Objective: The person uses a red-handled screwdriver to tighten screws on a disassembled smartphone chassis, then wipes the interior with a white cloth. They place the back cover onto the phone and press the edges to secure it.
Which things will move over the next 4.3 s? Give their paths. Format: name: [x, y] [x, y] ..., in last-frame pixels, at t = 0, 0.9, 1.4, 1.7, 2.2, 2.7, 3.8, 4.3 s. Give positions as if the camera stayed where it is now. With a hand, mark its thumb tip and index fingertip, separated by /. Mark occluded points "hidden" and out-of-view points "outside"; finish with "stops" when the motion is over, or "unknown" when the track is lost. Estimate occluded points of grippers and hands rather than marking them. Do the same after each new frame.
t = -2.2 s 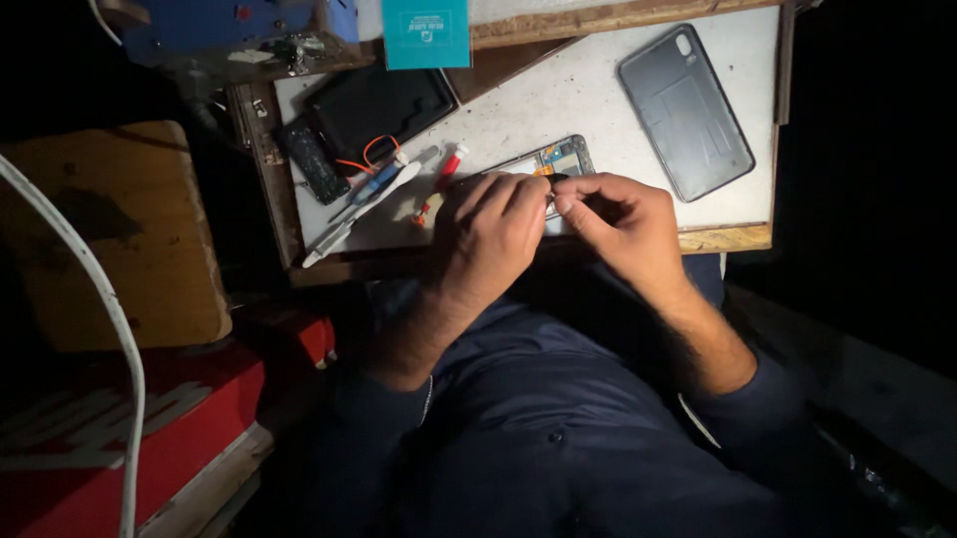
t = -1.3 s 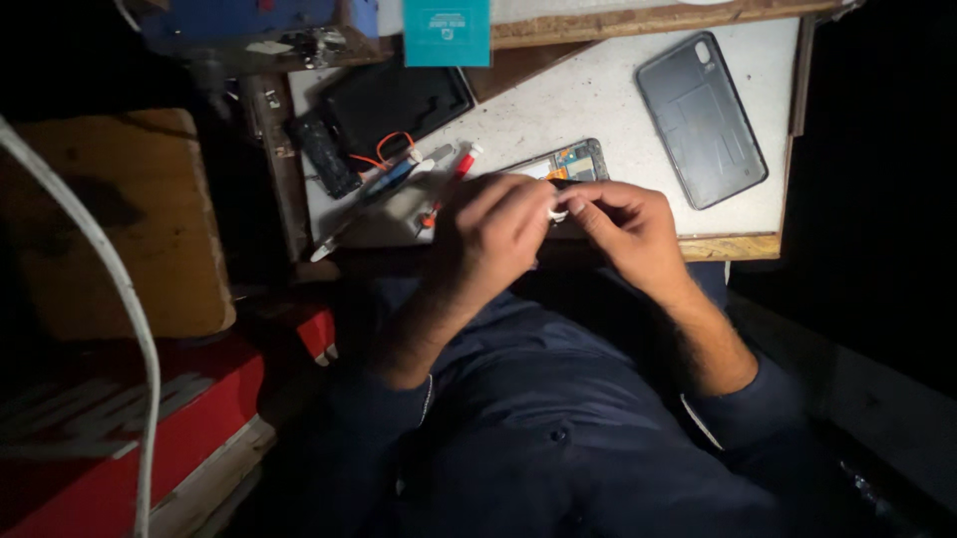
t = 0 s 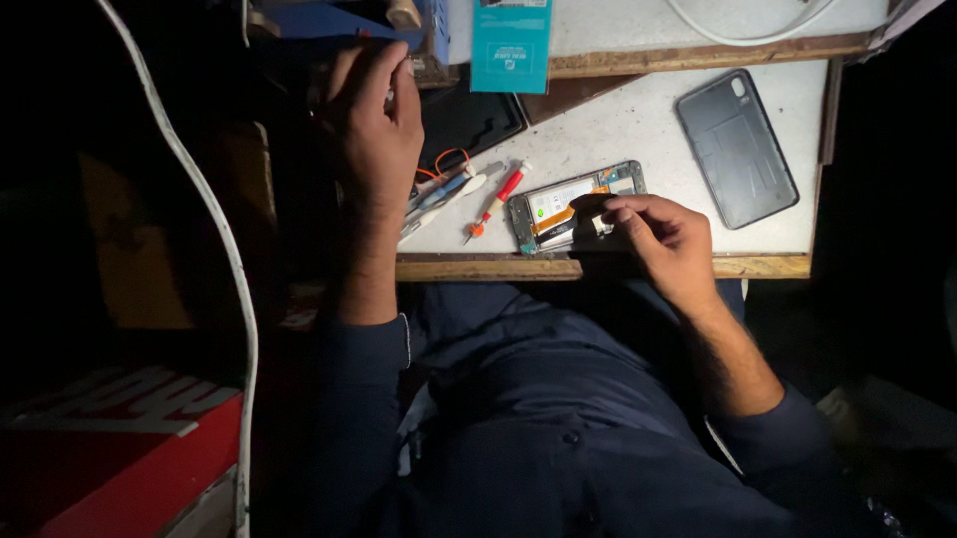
red-handled screwdriver: [498, 200] [498, 200] [498, 200] [498, 200] [498, 200] [500, 141] [597, 186] [606, 190]
small metal bracket: [601, 224] [639, 215] [644, 214] [644, 211] [644, 211] hidden hidden hidden
left hand: [406, 62]/[401, 48] [584, 174]/[576, 166] [547, 147]/[548, 143] [407, 108]/[406, 97] [480, 187]/[472, 172] [507, 165]/[474, 106] [612, 208]/[559, 128] [622, 210]/[571, 132]
right hand: [623, 214]/[612, 205] [663, 200]/[654, 190] [660, 201]/[649, 194] [662, 202]/[651, 194] [665, 202]/[654, 194] [639, 261]/[640, 240] [629, 240]/[644, 219] [636, 241]/[643, 231]

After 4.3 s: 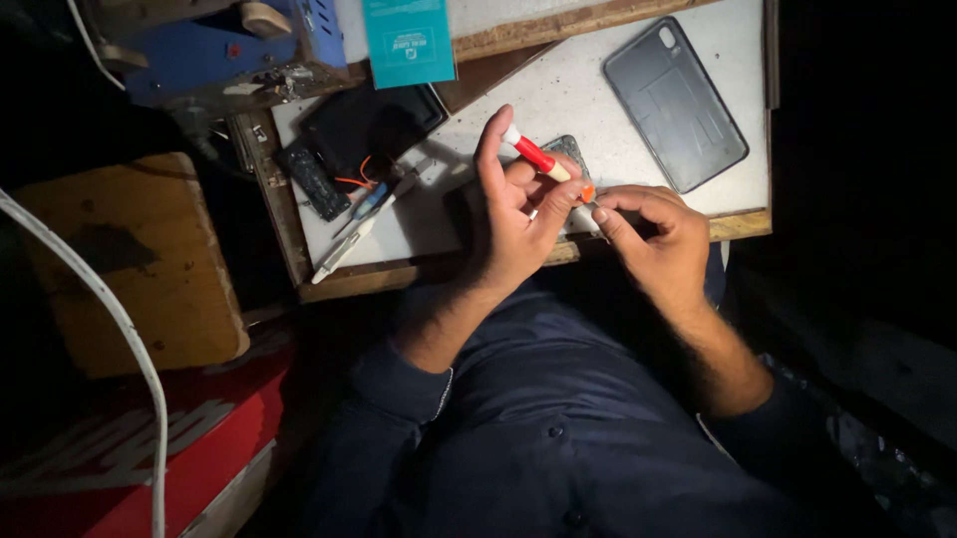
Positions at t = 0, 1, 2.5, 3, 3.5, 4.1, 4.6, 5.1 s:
red-handled screwdriver: [553, 167] [567, 195] [559, 158] hidden hidden [562, 155] [557, 147] [483, 224]
left hand: [576, 185]/[511, 110] [589, 208]/[537, 155] [577, 166]/[560, 120] [594, 149]/[623, 109] [586, 167]/[622, 139] [599, 154]/[636, 126] [573, 149]/[564, 113] [506, 247]/[490, 189]
right hand: [598, 214]/[604, 202] [597, 219]/[607, 210] [590, 216]/[591, 202] [590, 212]/[593, 199] [592, 213]/[593, 200] [594, 212]/[598, 198] [597, 210]/[596, 196] [596, 202]/[612, 174]

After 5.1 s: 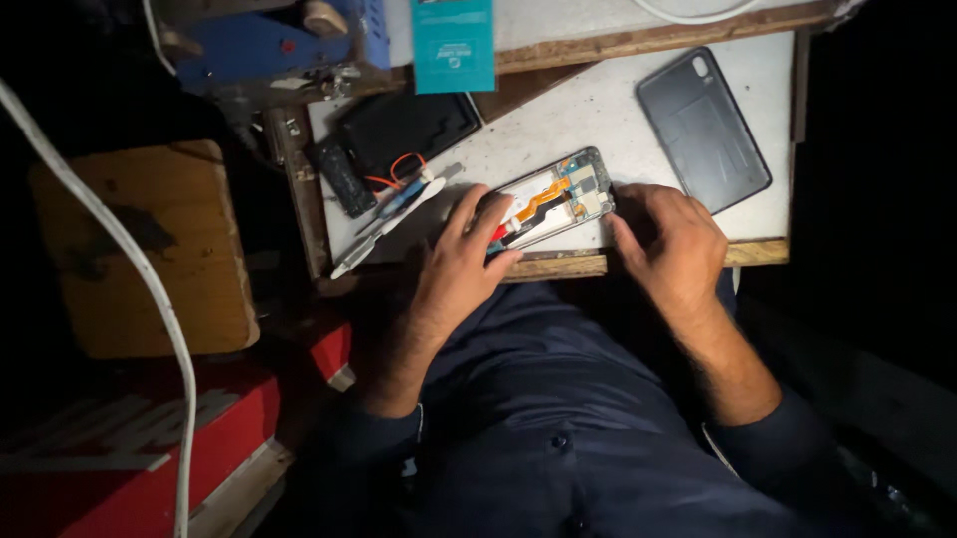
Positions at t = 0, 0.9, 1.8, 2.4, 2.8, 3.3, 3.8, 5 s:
red-handled screwdriver: [498, 233] [333, 118] [320, 130] [346, 126] [340, 115] [329, 141] [342, 129] [299, 133]
left hand: [519, 257]/[507, 199] [355, 85]/[339, 78] [338, 95]/[330, 86] [351, 89]/[340, 75] [348, 89]/[332, 75] [350, 98]/[319, 82] [369, 91]/[335, 75] [317, 97]/[313, 80]

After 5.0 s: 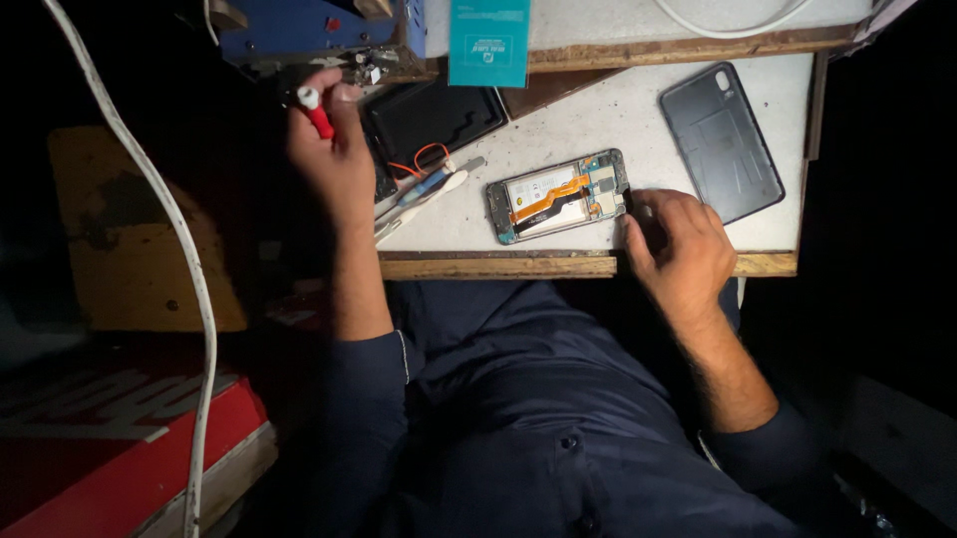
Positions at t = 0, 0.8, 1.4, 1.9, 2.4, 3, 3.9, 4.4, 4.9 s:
red-handled screwdriver: [321, 121] [354, 114] [319, 107] [348, 121] [342, 119] [346, 109] [325, 113] [352, 100] [339, 103]
left hand: [342, 87]/[340, 70] [379, 93]/[365, 77] [344, 72]/[339, 69] [375, 86]/[355, 64] [364, 85]/[353, 61] [366, 91]/[352, 70] [343, 85]/[349, 69] [366, 86]/[349, 61] [360, 83]/[347, 76]

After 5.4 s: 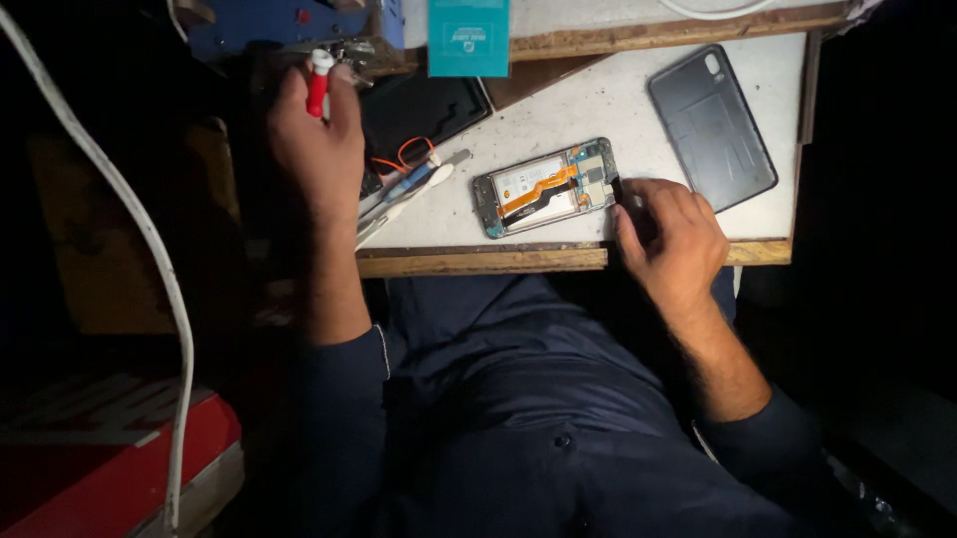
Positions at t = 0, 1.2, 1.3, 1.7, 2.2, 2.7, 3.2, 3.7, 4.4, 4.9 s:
red-handled screwdriver: [317, 93] [470, 110] [472, 115] [493, 102] [487, 106] [553, 159] [569, 159] [575, 165] hidden hidden
left hand: [339, 72]/[331, 69] [487, 117]/[486, 88] [487, 113]/[473, 86] [513, 104]/[468, 39] [505, 109]/[463, 49] [569, 160]/[533, 102] [584, 162]/[555, 103] [591, 167]/[569, 112] [633, 190]/[671, 145] [629, 187]/[664, 137]

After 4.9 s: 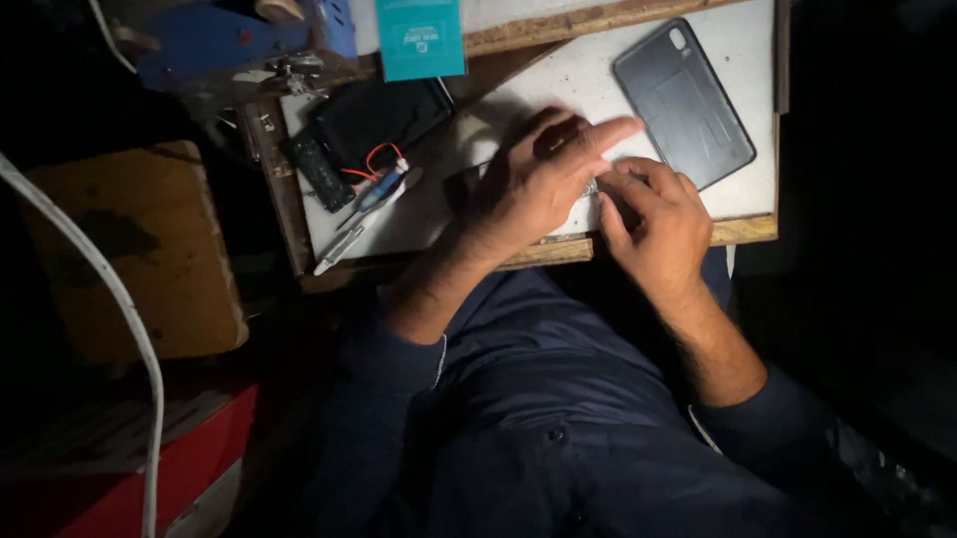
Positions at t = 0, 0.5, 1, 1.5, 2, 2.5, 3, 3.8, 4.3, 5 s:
red-handled screwdriver: hidden hidden hidden hidden hidden [472, 155] [410, 209] [475, 204] [479, 199] [492, 101]
left hand: [609, 174]/[637, 121] [609, 166]/[640, 120] [613, 166]/[642, 126] [614, 171]/[645, 136] [609, 175]/[641, 147] [485, 165]/[449, 108] [418, 220]/[410, 192] [507, 214]/[481, 202] [499, 204]/[485, 189] [513, 239]/[511, 176]
right hand: [603, 201]/[609, 180] [602, 200]/[607, 178] [604, 201]/[610, 177] [607, 201]/[613, 178] [607, 201]/[619, 183] [607, 201]/[608, 178] [613, 204]/[612, 178] [550, 242]/[556, 187] [551, 242]/[560, 184] [573, 239]/[583, 188]

